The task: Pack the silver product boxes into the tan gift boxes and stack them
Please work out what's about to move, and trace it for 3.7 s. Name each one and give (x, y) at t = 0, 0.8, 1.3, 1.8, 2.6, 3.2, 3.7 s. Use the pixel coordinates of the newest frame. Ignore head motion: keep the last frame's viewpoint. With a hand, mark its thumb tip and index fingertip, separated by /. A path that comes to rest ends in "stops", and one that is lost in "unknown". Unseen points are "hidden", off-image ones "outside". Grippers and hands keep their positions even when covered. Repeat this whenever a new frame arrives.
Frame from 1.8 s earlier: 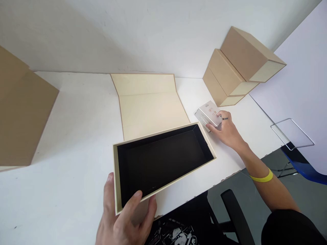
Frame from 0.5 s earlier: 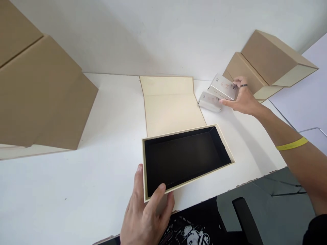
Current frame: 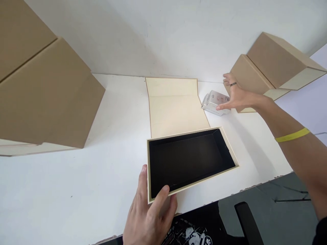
small stack of silver product boxes: (216, 103) (219, 79) (224, 82) (215, 82) (220, 82) (221, 81) (222, 80)
right hand: (216, 112)/(220, 79) (200, 84)/(206, 79) (203, 84)/(217, 65) (215, 80)/(221, 77) (216, 85)/(229, 75) (219, 82)/(226, 79) (216, 85)/(225, 77)

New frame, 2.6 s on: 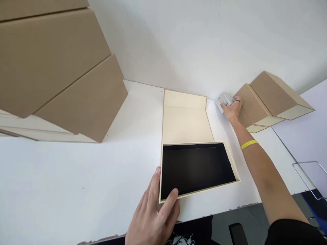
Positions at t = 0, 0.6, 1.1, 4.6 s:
tan gift box with hinged lid: (197, 162) (196, 163) (195, 161) (190, 150)
left hand: (169, 193)/(173, 192) (169, 195)/(174, 191) (169, 193)/(174, 190) (172, 108)/(166, 105)
right hand: (222, 104)/(233, 98) (224, 102)/(231, 100) (222, 104)/(230, 99) (223, 132)/(221, 127)

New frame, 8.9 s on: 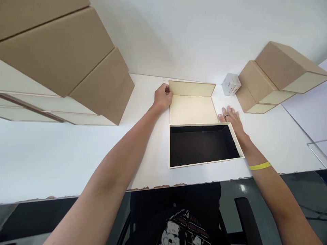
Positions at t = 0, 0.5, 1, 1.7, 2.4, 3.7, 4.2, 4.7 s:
left hand: (171, 95)/(171, 91) (168, 107)/(169, 98) (173, 115)/(175, 107) (173, 114)/(175, 109) (217, 94)/(215, 87) (200, 82)/(197, 76) (200, 115)/(205, 125) (188, 79)/(180, 85)
right hand: (223, 113)/(227, 104) (224, 114)/(232, 101) (222, 117)/(231, 106) (227, 112)/(226, 112) unknown

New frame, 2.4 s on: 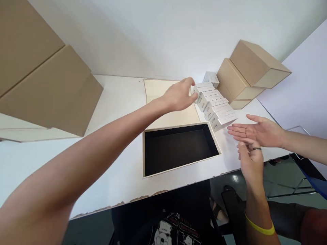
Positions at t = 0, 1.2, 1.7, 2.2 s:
left hand: (193, 94)/(192, 87) (178, 82)/(175, 76) (170, 119)/(180, 128) (158, 81)/(153, 87)

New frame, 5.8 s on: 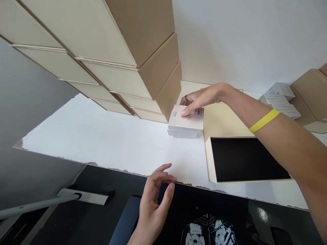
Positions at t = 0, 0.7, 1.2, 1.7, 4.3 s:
tan gift box with hinged lid: (245, 151) (245, 151) (245, 151) (241, 152) (230, 147)
silver product boxes with red print: (186, 116) (177, 115) (222, 99) (244, 157) (215, 156)
left hand: (169, 183)/(168, 179) (179, 186)/(176, 181) (179, 187)/(177, 183) (223, 184)/(213, 140) unknown
right hand: (181, 116)/(180, 107) (194, 127)/(175, 101) (235, 132)/(224, 70) (253, 174)/(240, 133) outside

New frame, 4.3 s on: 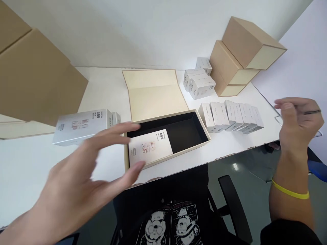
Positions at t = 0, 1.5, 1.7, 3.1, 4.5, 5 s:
tan gift box with hinged lid: (165, 133) (165, 133) hidden (169, 145) stops
right hand: (275, 108)/(271, 101) (261, 119)/(251, 119) (260, 119)/(250, 119) (263, 120)/(251, 118) stops

